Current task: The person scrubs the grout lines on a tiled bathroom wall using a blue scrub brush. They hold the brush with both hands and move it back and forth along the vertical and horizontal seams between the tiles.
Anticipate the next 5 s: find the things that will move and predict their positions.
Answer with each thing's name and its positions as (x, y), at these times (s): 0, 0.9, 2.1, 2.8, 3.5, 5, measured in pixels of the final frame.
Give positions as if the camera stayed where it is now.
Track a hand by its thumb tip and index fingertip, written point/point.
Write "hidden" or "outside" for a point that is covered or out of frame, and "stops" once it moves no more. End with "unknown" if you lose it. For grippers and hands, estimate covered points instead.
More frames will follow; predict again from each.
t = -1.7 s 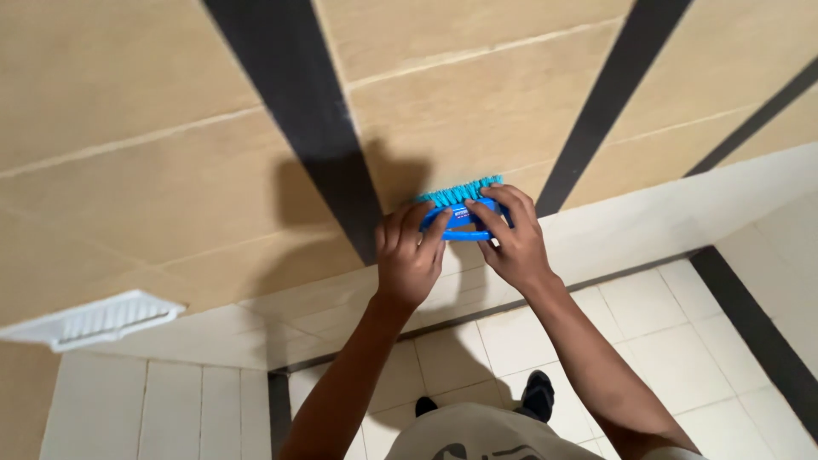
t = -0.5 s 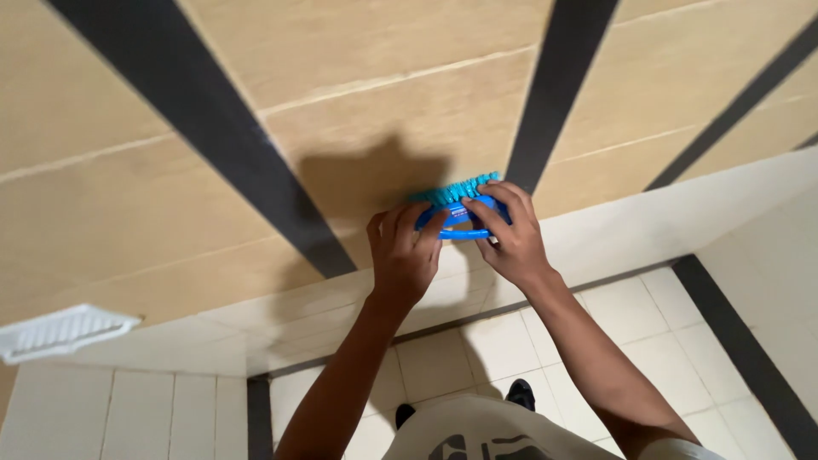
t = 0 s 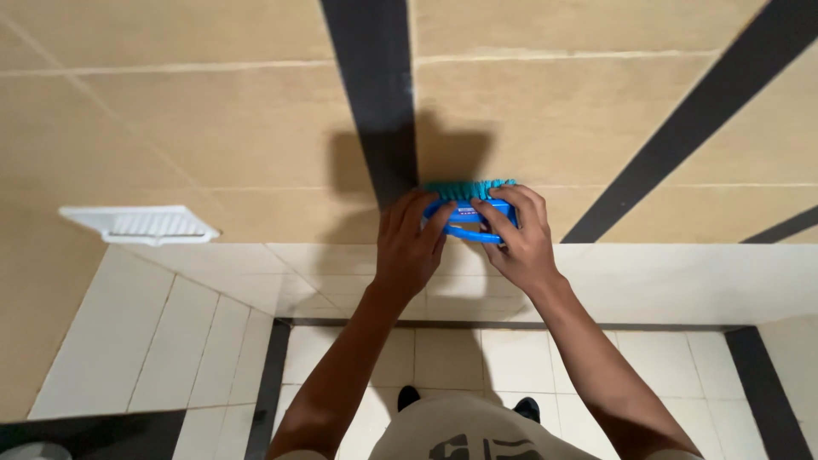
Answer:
blue scrub brush: (468, 210) (418, 212) (387, 224) (382, 229) (384, 237) (393, 221)
left hand: (443, 231)/(451, 203) (393, 234)/(392, 202) (363, 244)/(360, 217) (355, 248)/(354, 223) (359, 263)/(361, 235) (365, 246)/(368, 219)
right hand: (484, 227)/(474, 202) (440, 234)/(427, 205) (410, 236)/(401, 217) (403, 244)/(395, 223) (405, 255)/(397, 232) (416, 237)/(408, 215)

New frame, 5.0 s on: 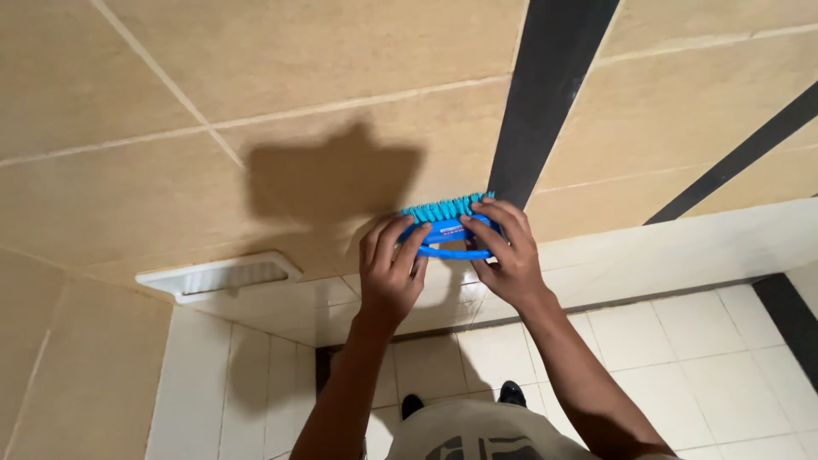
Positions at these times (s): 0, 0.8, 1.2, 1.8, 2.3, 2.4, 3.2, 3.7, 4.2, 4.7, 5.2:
blue scrub brush: (447, 226) (463, 233) (463, 230) (459, 230) (451, 217) (451, 214) (470, 207) (433, 218) (425, 234) (430, 223) (428, 237)
left hand: (419, 253)/(426, 226) (434, 256)/(439, 230) (434, 255)/(439, 229) (430, 256)/(436, 230) (420, 242)/(427, 217) (421, 240)/(430, 214) (442, 237)/(448, 217) (409, 246)/(409, 226) (403, 260)/(403, 245) (403, 248)/(403, 233) (406, 261)/(408, 247)
right hand: (469, 240)/(465, 218) (483, 251)/(479, 226) (482, 250)/(480, 222) (479, 251)/(476, 223) (473, 237)/(471, 209) (474, 236)/(472, 205) (492, 232)/(493, 200) (457, 239)/(452, 210) (447, 253)/(441, 227) (451, 243)/(446, 215) (450, 256)/(444, 228)

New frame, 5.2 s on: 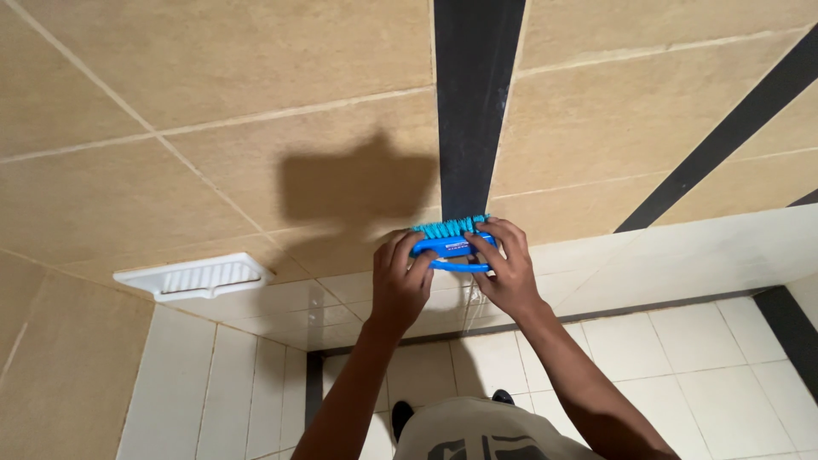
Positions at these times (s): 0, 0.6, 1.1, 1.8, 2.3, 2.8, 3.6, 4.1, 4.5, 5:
blue scrub brush: (451, 243) (454, 226) (475, 227) (534, 229) (512, 237) (450, 284) (389, 374) (376, 426) outside outside
left hand: (429, 268)/(432, 254) (429, 251)/(431, 237) (447, 254)/(453, 238) (503, 251)/(509, 237) (485, 259)/(486, 247) (434, 314)/(432, 303) (383, 422)/(379, 410) outside outside outside
right hand: (473, 261)/(468, 234) (475, 244)/(471, 216) (493, 245)/(491, 219) (549, 250)/(557, 223) (527, 258)/(531, 229) (470, 287)/(468, 270) (427, 374)/(408, 347) (418, 425)/(399, 395) (375, 427)/(359, 399) outside/(348, 436)

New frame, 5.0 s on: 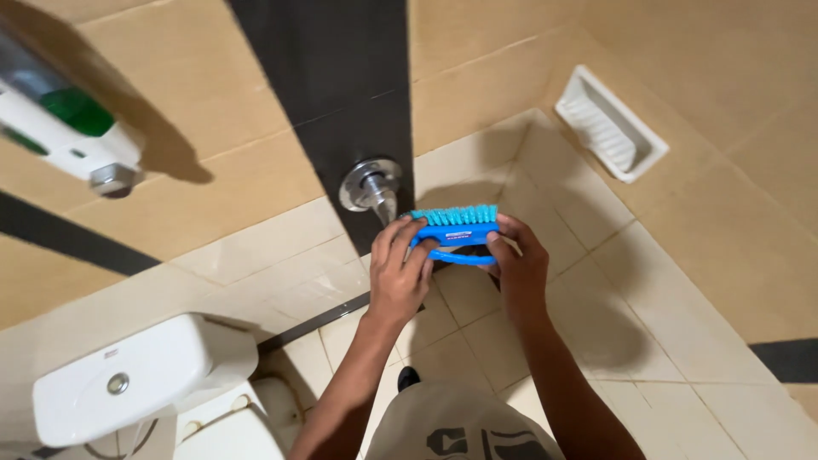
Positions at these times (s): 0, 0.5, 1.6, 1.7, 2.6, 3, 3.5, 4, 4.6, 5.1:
blue scrub brush: (455, 233) (536, 230) (746, 251) (769, 253) (759, 216) (751, 221) (770, 199) (752, 215) (750, 216) (761, 204)
left hand: (428, 257)/(432, 241) (516, 250)/(514, 232) (740, 273)/(740, 220) (762, 276)/(775, 223) (734, 236)/(734, 231) (720, 250)/(727, 242) (721, 242)/(735, 224) (701, 247)/(720, 230) (701, 249)/(727, 207) (711, 235)/(745, 185)
right hand: (493, 237)/(497, 219) (586, 248)/(591, 235) (752, 297)/(754, 288) (761, 296)/(763, 287) (759, 244)/(759, 239) (747, 242)/(754, 237) outside/(795, 208) (770, 235)/(762, 228) (777, 238)/(789, 227) (748, 229)/(797, 213)

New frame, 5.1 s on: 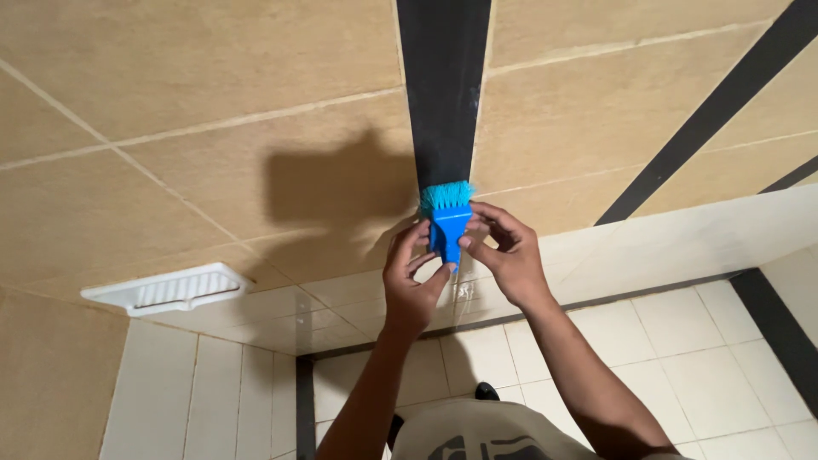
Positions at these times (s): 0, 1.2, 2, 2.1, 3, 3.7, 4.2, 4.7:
blue scrub brush: (449, 221) (442, 222) (498, 212) (503, 211) (436, 225) (441, 237) (448, 222) (458, 232)
left hand: (452, 267)/(427, 220) (448, 264)/(420, 222) (502, 254)/(479, 208) (506, 252)/(483, 207) (439, 265)/(411, 223) (446, 272)/(418, 233) (454, 262)/(425, 218) (465, 267)/(438, 227)
right hand: (463, 242)/(468, 206) (454, 243)/(460, 206) (509, 232)/(518, 199) (513, 232)/(522, 200) (445, 244)/(451, 212) (452, 254)/(456, 224) (459, 239)/(466, 206) (470, 248)/(476, 217)

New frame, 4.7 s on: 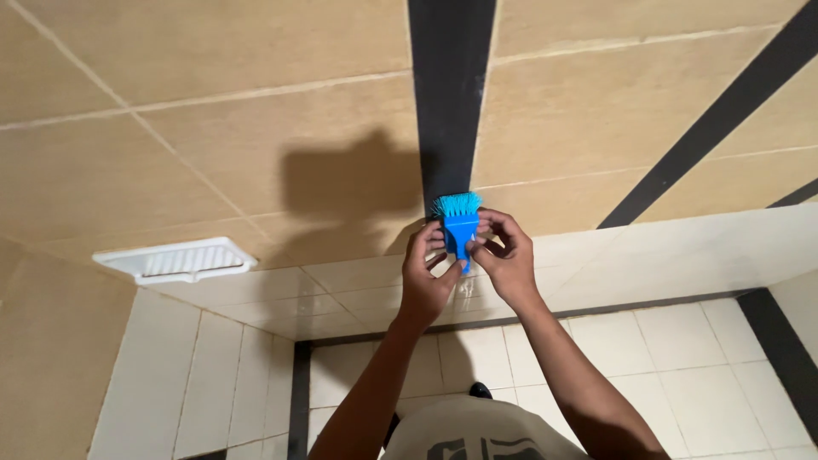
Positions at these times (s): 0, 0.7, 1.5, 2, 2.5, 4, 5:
blue scrub brush: (459, 229) (513, 223) (530, 239) (513, 245) (452, 267) (747, 370) (621, 271)
left hand: (464, 265)/(439, 223) (517, 259)/(496, 217) (535, 274)/(510, 236) (517, 284)/(493, 241) (452, 307)/(432, 261) (724, 415)/(719, 348) (607, 313)/(600, 256)
right hand: (470, 245)/(478, 215) (525, 241)/(532, 211) (541, 255)/(548, 229) (524, 262)/(530, 234) (461, 287)/(468, 257) (753, 397)/(780, 370) (627, 295)/(649, 267)

